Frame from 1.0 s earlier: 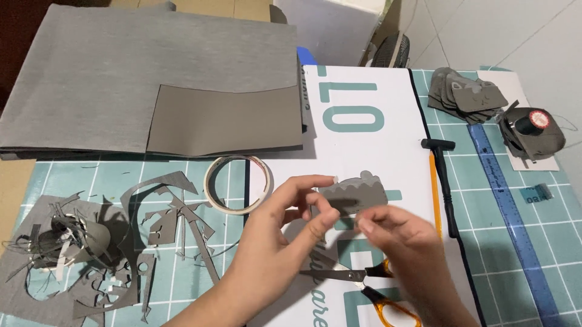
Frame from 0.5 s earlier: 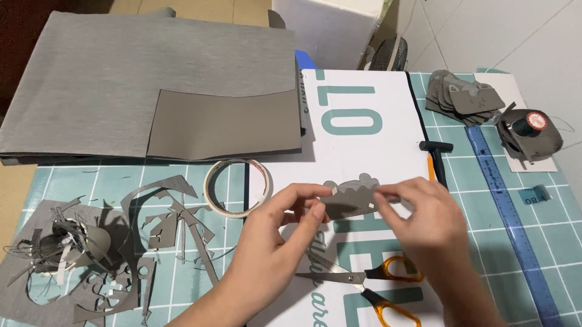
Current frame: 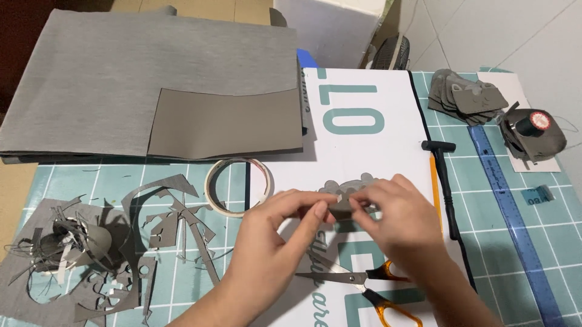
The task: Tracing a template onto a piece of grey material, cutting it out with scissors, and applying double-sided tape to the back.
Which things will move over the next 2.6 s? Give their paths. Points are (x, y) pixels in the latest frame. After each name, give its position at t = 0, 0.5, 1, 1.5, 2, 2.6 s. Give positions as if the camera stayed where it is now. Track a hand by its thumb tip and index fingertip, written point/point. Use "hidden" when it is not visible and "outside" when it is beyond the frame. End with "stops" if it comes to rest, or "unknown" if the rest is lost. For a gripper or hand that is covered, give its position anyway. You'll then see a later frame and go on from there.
small white piece of double-sided tape: (339, 197) (352, 222) (344, 218) (341, 216) (346, 218) (382, 193)
left hand: (324, 209)/(338, 203) (346, 230)/(348, 224) (338, 219)/(336, 222) (338, 220)/(332, 225) (339, 221)/(340, 222) (322, 204)/(336, 208)
right hand: (352, 208)/(352, 204) (366, 213)/(359, 209) (352, 220)/(345, 211) (349, 225)/(342, 215) (358, 220)/(338, 224) (385, 206)/(388, 200)

